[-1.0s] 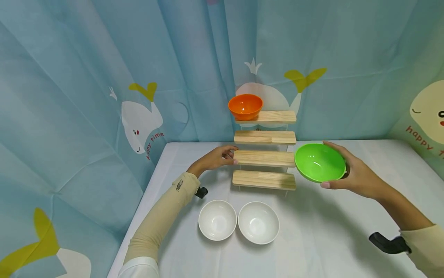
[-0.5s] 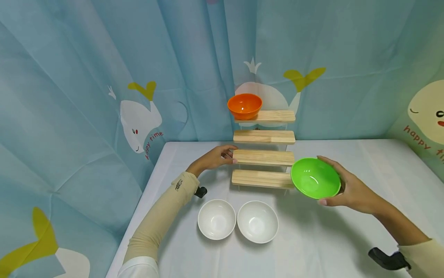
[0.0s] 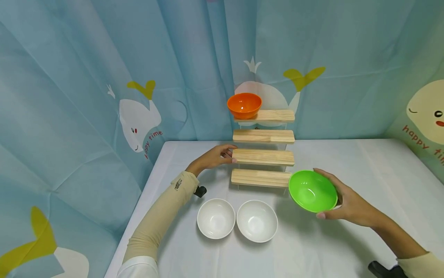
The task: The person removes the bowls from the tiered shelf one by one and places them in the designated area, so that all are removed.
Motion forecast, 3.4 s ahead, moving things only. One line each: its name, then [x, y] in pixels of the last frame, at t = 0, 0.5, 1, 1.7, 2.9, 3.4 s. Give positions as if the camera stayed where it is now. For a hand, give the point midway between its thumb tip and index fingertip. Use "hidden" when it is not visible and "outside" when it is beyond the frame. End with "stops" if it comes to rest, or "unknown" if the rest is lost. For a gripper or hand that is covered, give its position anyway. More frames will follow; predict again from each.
green bowl: [313, 192] [308, 205] [304, 215] [302, 220] stops
right hand: [325, 192] [320, 204] [316, 213] [314, 218] [328, 206] [333, 165]

